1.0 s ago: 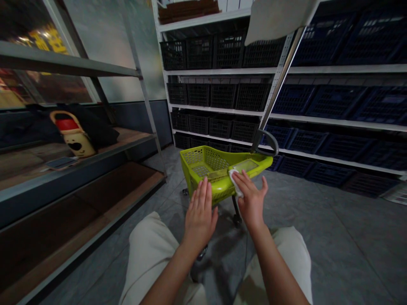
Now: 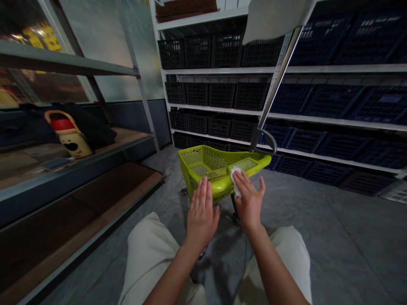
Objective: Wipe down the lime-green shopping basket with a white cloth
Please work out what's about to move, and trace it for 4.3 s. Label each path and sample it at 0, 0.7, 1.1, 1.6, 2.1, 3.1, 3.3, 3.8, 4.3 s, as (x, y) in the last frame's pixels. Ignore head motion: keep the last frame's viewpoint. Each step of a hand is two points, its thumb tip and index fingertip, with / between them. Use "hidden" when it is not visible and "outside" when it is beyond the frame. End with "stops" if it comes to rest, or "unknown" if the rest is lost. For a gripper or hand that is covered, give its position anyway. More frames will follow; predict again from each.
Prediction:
white cloth: (235, 178) (218, 186) (217, 188) (220, 185) (220, 185) (238, 174) (226, 183) (237, 176) (238, 175)
right hand: (240, 198)/(229, 175) (232, 202)/(218, 182) (229, 205)/(215, 184) (233, 203)/(218, 181) (231, 202)/(220, 182) (247, 194)/(236, 172) (233, 202)/(223, 179) (242, 196)/(232, 173) (244, 194)/(233, 172)

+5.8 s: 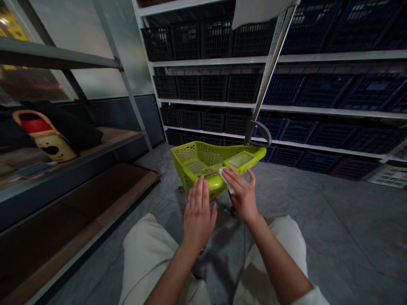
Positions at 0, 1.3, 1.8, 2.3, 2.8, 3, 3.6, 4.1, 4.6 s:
white cloth: (225, 177) (212, 181) (214, 181) (211, 183) (217, 181) (220, 180) (220, 181) (219, 178) (213, 183)
right hand: (234, 190)/(220, 172) (223, 198)/(208, 184) (225, 199)/(211, 183) (220, 201)/(207, 184) (222, 198)/(211, 181) (231, 193)/(219, 177) (232, 193)/(220, 178) (225, 197)/(215, 182) (221, 200)/(212, 185)

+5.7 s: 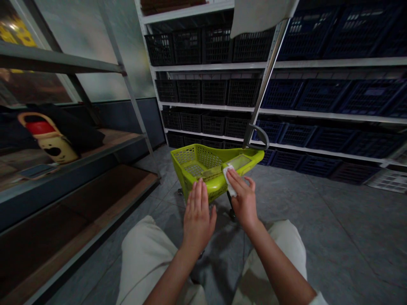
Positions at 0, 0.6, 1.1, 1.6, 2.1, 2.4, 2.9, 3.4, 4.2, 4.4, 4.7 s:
white cloth: (228, 176) (227, 179) (230, 175) (229, 172) (226, 174) (211, 184) (214, 184) (211, 185) (228, 174) (213, 184) (227, 175)
right hand: (236, 196)/(224, 174) (235, 197)/(222, 174) (237, 194)/(225, 171) (239, 190)/(224, 171) (238, 192)/(223, 174) (220, 202)/(206, 186) (223, 200)/(211, 185) (219, 203)/(208, 189) (236, 191)/(223, 173) (224, 202)/(210, 183) (236, 194)/(222, 174)

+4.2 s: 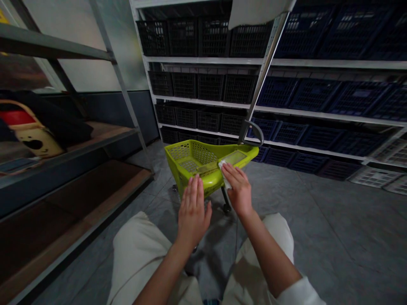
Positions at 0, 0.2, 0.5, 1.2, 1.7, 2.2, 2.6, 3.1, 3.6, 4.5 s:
white cloth: (223, 169) (208, 178) (222, 169) (207, 179) (203, 178) (204, 178) (238, 166) (248, 164) (244, 178) (223, 182)
lime-green wheeled shopping basket: (204, 162) (205, 162) (205, 162) (204, 161) (204, 162) (204, 162) (204, 163) (206, 169) (202, 176) (203, 175)
left hand: (207, 200)/(201, 179) (207, 201)/(200, 179) (207, 201)/(201, 179) (207, 202)/(201, 179) (206, 202)/(200, 179) (208, 202)/(201, 179) (199, 202)/(199, 179) (185, 207)/(184, 185) (209, 213)/(209, 184) (212, 207)/(211, 182)
right hand: (231, 186)/(218, 168) (218, 196)/(205, 177) (230, 188)/(217, 169) (216, 198)/(203, 182) (215, 197)/(202, 182) (213, 197)/(200, 183) (249, 180)/(235, 162) (254, 176)/(244, 159) (248, 190)/(241, 171) (231, 201)/(222, 182)

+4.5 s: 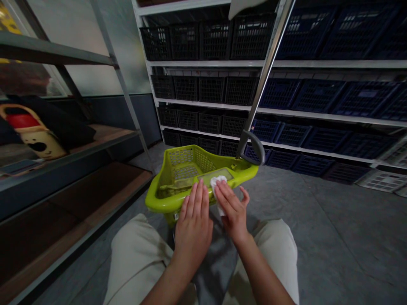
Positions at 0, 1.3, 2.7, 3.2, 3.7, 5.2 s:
white cloth: (218, 186) (216, 188) (222, 188) (236, 184) (240, 182) (237, 181)
right hand: (227, 206)/(216, 186) (222, 210)/(213, 192) (230, 203)/(224, 185) (239, 200)/(235, 180) (241, 199)/(237, 176) (238, 201)/(231, 175)

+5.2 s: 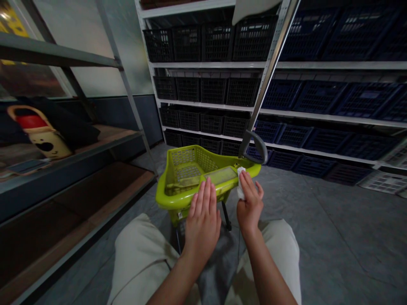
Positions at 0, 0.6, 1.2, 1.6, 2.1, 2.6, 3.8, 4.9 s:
white cloth: (241, 180) (219, 183) (237, 181) (231, 178) (235, 183) (244, 180) (221, 185) (222, 184)
right hand: (242, 201)/(236, 175) (229, 205)/(218, 185) (243, 199)/(234, 178) (240, 201)/(230, 181) (241, 198)/(234, 176) (246, 198)/(241, 174) (226, 210)/(218, 188) (229, 206)/(221, 185)

